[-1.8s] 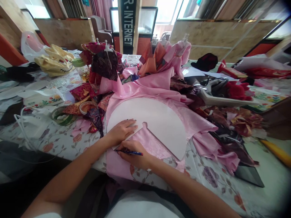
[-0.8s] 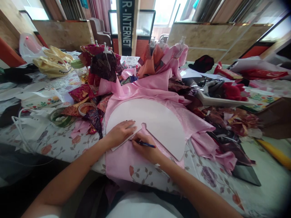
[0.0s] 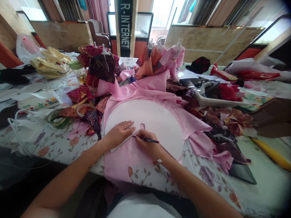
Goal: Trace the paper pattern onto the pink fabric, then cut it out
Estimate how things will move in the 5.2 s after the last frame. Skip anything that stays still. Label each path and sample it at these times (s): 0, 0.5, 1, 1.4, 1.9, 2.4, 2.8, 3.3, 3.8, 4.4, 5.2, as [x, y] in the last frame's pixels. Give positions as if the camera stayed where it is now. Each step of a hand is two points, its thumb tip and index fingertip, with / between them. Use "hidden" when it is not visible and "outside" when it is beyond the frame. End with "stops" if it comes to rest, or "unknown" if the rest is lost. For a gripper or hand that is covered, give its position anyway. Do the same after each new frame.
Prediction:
blue pen: [149, 140] [144, 143] [148, 141] [154, 136] [158, 134] [166, 128] [159, 126] [161, 128] [140, 90] [145, 88] [154, 90]
left hand: [131, 133]/[136, 129] [131, 133]/[136, 129] [131, 133]/[136, 129] [131, 133]/[136, 129] [130, 133]/[136, 129] [136, 128]/[135, 131] [145, 121]/[141, 122] [145, 110]/[139, 103] stops
right hand: [138, 138]/[137, 139] [134, 141]/[134, 143] [138, 138]/[138, 140] [143, 132]/[145, 134] [144, 128]/[146, 132] [159, 123]/[155, 119] [153, 122]/[152, 117] [154, 122]/[152, 117] [136, 91]/[135, 88] [141, 87]/[141, 86] [147, 87]/[145, 91]

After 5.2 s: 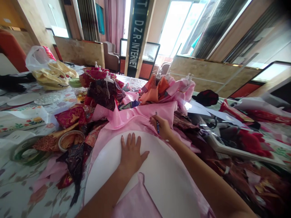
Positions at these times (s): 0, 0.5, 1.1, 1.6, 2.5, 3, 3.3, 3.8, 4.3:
blue pen: [158, 125] [153, 133] [130, 118] [127, 118] [132, 118] [154, 120] [160, 122] [138, 117] [160, 121]
right hand: [150, 120]/[148, 122] [148, 130]/[145, 126] [119, 123]/[123, 127] [118, 126]/[120, 127] [123, 124]/[124, 123] [142, 125]/[142, 126] [148, 125]/[153, 131] [129, 124]/[129, 123] [149, 128]/[151, 133]

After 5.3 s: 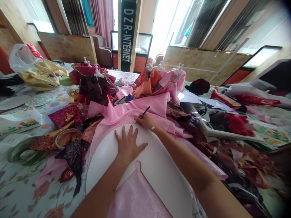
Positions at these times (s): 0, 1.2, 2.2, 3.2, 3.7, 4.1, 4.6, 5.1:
blue pen: [145, 113] [183, 140] [151, 115] [115, 124] [91, 130] [101, 123] [112, 115] [107, 117]
right hand: [134, 118]/[134, 117] [172, 138]/[177, 143] [140, 118]/[140, 117] unknown

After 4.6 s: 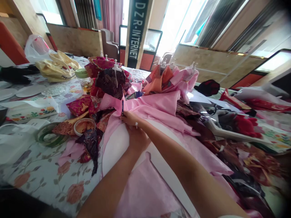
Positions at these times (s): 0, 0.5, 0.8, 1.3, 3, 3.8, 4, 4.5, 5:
blue pen: [123, 109] [119, 111] [141, 106] [145, 119] hidden [101, 125] [99, 127] [98, 130] [111, 116]
left hand: [147, 134]/[141, 121] [147, 134]/[143, 123] [145, 130]/[145, 124] [138, 126]/[140, 120] unknown
right hand: [116, 118]/[116, 115] [114, 121]/[114, 118] [129, 113]/[129, 110] [137, 122]/[137, 118] [130, 132]/[130, 122] unknown

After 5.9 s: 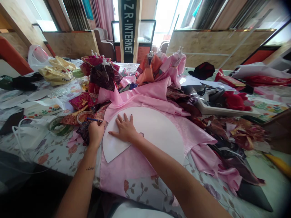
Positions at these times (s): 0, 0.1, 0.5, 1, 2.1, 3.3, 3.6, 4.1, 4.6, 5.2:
blue pen: [97, 120] [95, 122] [93, 131] [91, 133] [91, 165] [88, 164] [85, 172] [88, 162] [95, 177] [91, 159]
left hand: [106, 120]/[105, 121] [104, 122]/[104, 123] [102, 129]/[101, 130] [101, 131]/[100, 132] [101, 153]/[100, 154] [101, 152]/[101, 151] [99, 157]/[97, 155] [100, 155]/[99, 153] [102, 168]/[104, 166] [99, 152]/[99, 151]
right hand: [109, 131]/[116, 119] [109, 131]/[116, 119] [109, 131]/[115, 120] [103, 141]/[110, 132] [103, 141]/[109, 132] [104, 141]/[109, 131] [103, 142]/[109, 133] [104, 146]/[108, 130] stops

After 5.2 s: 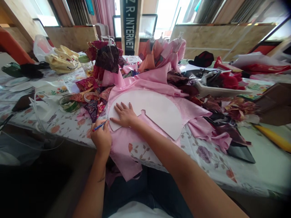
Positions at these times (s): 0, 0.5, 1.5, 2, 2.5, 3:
blue pen: [100, 125] [94, 122] [98, 122] [106, 140] [115, 92] [132, 92]
left hand: [107, 120]/[106, 121] [111, 115]/[109, 115] [107, 119]/[106, 119] [111, 133]/[113, 132] [128, 95]/[125, 94] [139, 95]/[137, 94]
right hand: [110, 118]/[114, 106] [110, 118]/[114, 106] [110, 117]/[114, 106] [110, 118]/[114, 106] [111, 117]/[114, 105] [121, 112]/[119, 108]

